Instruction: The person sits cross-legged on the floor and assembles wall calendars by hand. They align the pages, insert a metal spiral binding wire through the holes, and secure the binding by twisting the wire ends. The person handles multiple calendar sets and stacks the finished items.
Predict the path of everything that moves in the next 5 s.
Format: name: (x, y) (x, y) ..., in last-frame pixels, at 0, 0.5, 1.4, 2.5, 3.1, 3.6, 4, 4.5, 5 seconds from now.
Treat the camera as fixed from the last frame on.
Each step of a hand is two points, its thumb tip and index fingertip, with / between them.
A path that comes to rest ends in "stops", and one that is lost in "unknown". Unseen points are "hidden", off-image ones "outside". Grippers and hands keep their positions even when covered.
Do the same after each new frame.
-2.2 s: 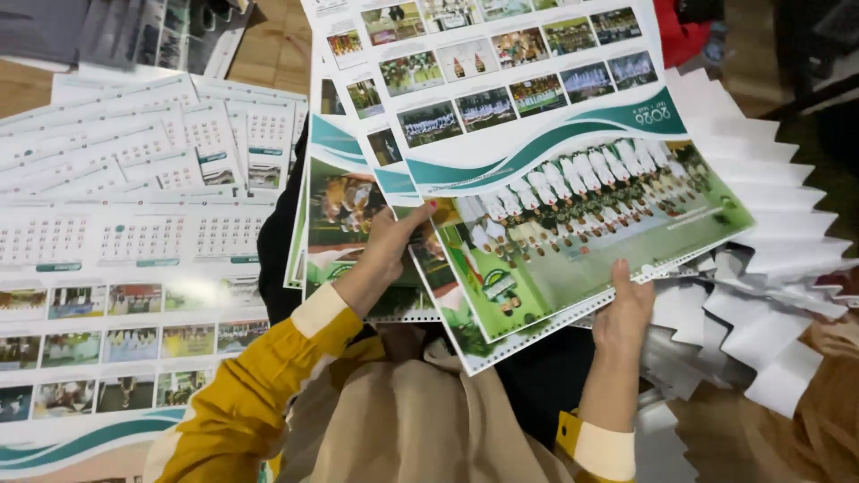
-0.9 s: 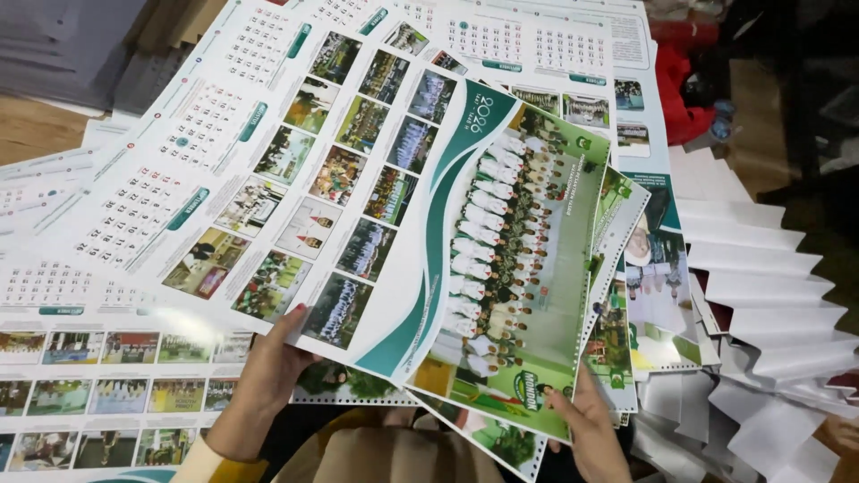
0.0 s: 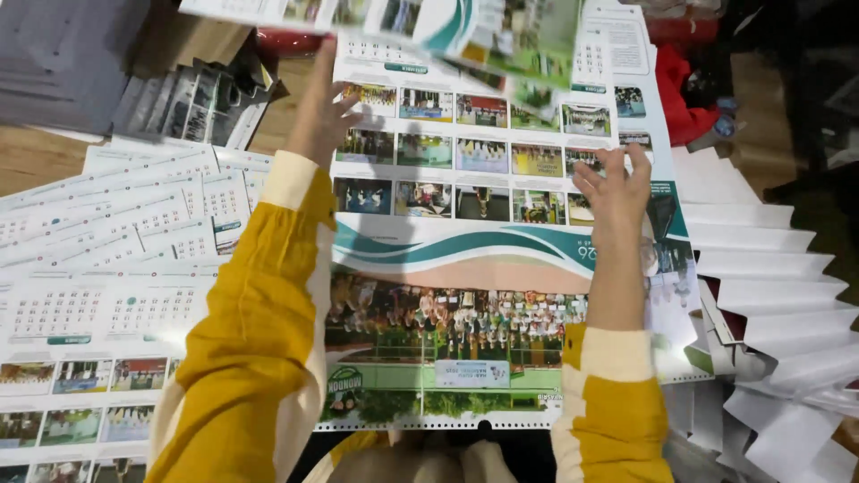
calendar set with colorful crowd photo and peach band: (456, 221) (474, 227) (477, 251) (468, 263) (484, 266) (464, 253) (482, 258) (515, 288) (487, 261)
left hand: (334, 32)/(323, 73) (490, 293)/(499, 268) (489, 448)/(523, 404) (558, 336)/(595, 334) (553, 335)/(597, 333) (533, 325)/(575, 320) (559, 451)/(564, 411) (542, 311)/(570, 298) (545, 365)/(595, 376)
right hand: (620, 151)/(632, 148) (634, 311)/(642, 289) (661, 433)/(654, 440) (668, 382)/(677, 379) (655, 429)/(642, 405) (630, 448)/(640, 445) (650, 447)/(648, 447) (644, 440)/(644, 441) (650, 444)/(664, 436)

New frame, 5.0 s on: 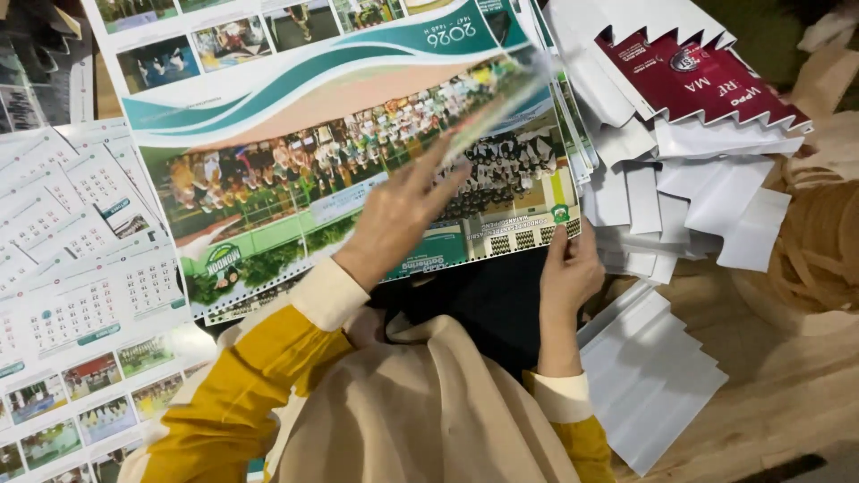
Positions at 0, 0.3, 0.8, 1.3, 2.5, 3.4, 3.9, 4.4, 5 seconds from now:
calendar set with colorful crowd photo and peach band: (329, 94) (345, 107) (378, 99) (347, 116) (352, 171) (371, 24) outside outside outside
left hand: (425, 180)/(466, 164) (490, 249)/(476, 219) (219, 1)/(247, 54) (488, 241)/(488, 233) (236, 214)/(189, 185) (161, 82)/(131, 67) outside unknown
right hand: (565, 228)/(577, 216) (600, 199)/(586, 208) (545, 226)/(548, 224) (584, 234)/(576, 239) (546, 169)/(550, 161) (595, 37)/outside outside outside (599, 59)/(651, 21)

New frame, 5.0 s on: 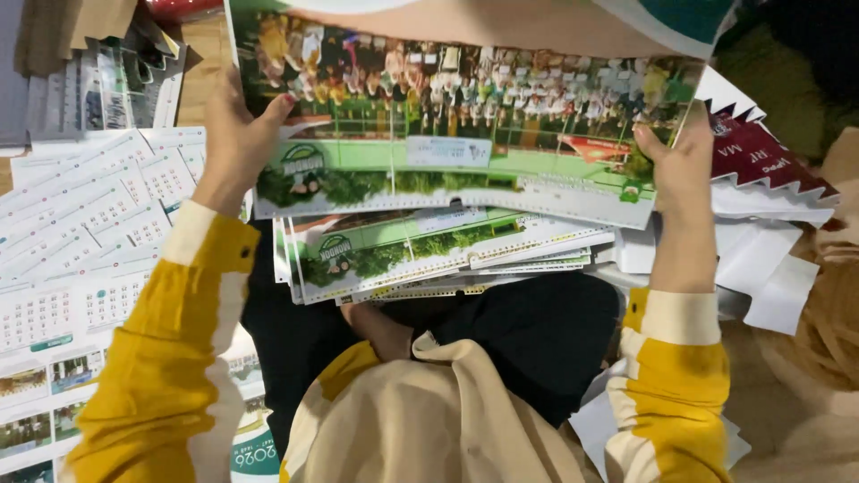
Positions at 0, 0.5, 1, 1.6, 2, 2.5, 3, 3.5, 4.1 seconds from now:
calendar set with colorful crowd photo and peach band: (470, 60) (442, 130) (432, 148) (438, 156) (433, 146) (434, 177) stops
white spiral binding wire: hidden hidden hidden hidden hidden hidden hidden (590, 372) (529, 308)
left hand: (293, 97)/(267, 65) (304, 192)/(282, 187) (315, 212)/(275, 190) (303, 310)/(271, 276) (302, 307)/(277, 277) (307, 302)/(275, 275) (402, 293)/(379, 255) (434, 322)/(441, 310) (496, 344)/(502, 312)
right hand: (635, 130)/(686, 102) (584, 190)/(599, 176) (583, 186)/(606, 163) (604, 251)/(618, 236) (598, 260)/(614, 239) (652, 289)/(668, 274) (629, 410)/(625, 407) (613, 376)/(606, 374) (499, 326)/(506, 319)

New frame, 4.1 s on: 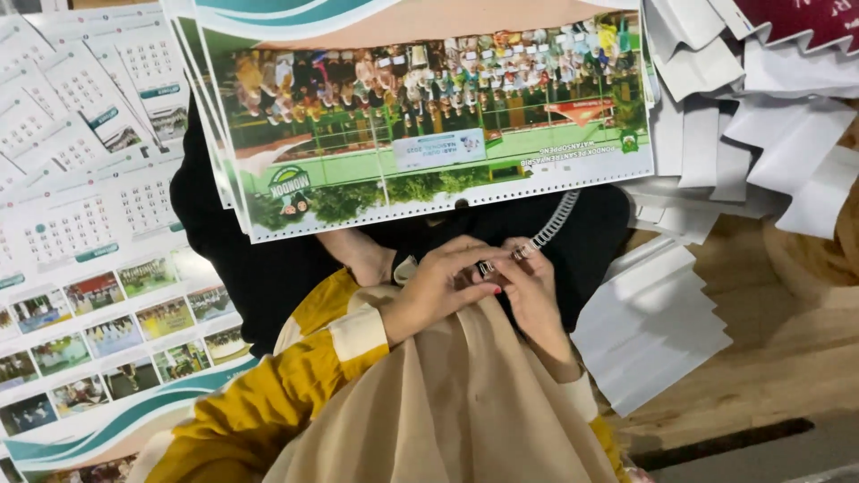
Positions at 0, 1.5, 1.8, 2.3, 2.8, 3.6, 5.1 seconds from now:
white spiral binding wire: (537, 241) (558, 215) (575, 223) (566, 200) (562, 195) stops
left hand: (500, 287)/(508, 250) (518, 232)/(514, 220) (521, 248)/(519, 233) (507, 219)/(502, 216) (499, 204)/(485, 222) (491, 212)/(485, 219) (486, 201)/(479, 219)
right hand: (499, 260)/(508, 251) (620, 197)/(594, 196) (616, 203)/(599, 195) (612, 188)/(598, 192) (600, 180)/(591, 198) (599, 185)/(592, 198) (590, 180)/(581, 196)

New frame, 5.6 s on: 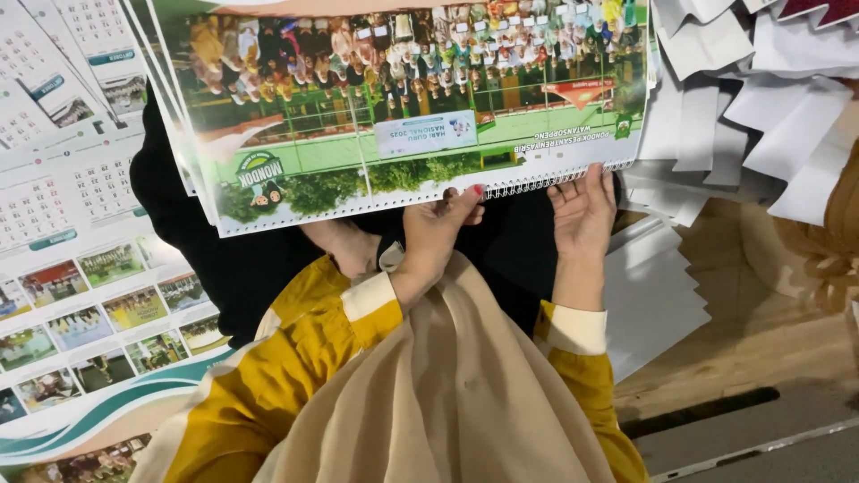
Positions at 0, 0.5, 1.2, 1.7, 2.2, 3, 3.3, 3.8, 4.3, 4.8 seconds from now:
calendar set with colorful crowd photo and peach band: (405, 67) (409, 64) (406, 43) (408, 44) (407, 58) (434, 52) stops
white spiral binding wire: hidden hidden hidden hidden hidden hidden hidden (767, 266) (365, 246) (390, 229)
left hand: (478, 188)/(475, 203) (476, 184)/(475, 200) (474, 194)/(467, 208) (488, 192)/(475, 208) (488, 187)/(478, 207) (507, 249)/(513, 244) (502, 244)/(508, 242) (565, 269)/(569, 229) (371, 245)/(377, 220) (389, 246)/(396, 237)
right hand: (598, 166)/(592, 169) (593, 159)/(596, 164) (572, 170)/(575, 161) (576, 162)/(568, 163) (570, 167)/(562, 167) (606, 338)/(607, 345) (585, 316)/(591, 326) (677, 253)/(675, 249) (446, 221)/(444, 205) (441, 214)/(431, 204)

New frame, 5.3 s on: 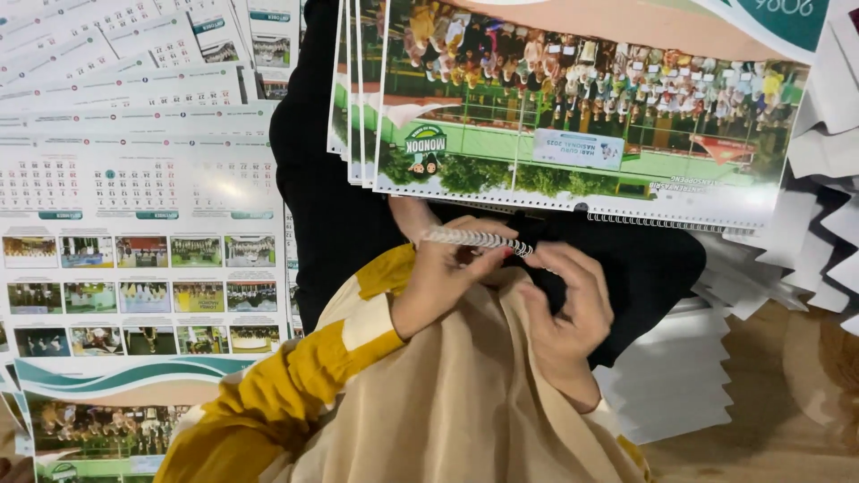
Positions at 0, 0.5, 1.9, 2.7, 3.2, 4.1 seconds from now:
white spiral binding wire: (481, 240) (473, 241) (476, 212) (479, 215) stops
left hand: (510, 251)/(515, 227) (472, 244)/(476, 228) (440, 196)/(433, 223) (433, 205)/(428, 222) (433, 200)/(433, 217) (430, 206)/(423, 216)
right hand: (520, 274)/(535, 254) (536, 229)/(516, 223) (536, 210)/(531, 230) (541, 214)/(532, 229) (540, 215)/(532, 230) (534, 221)/(535, 228)

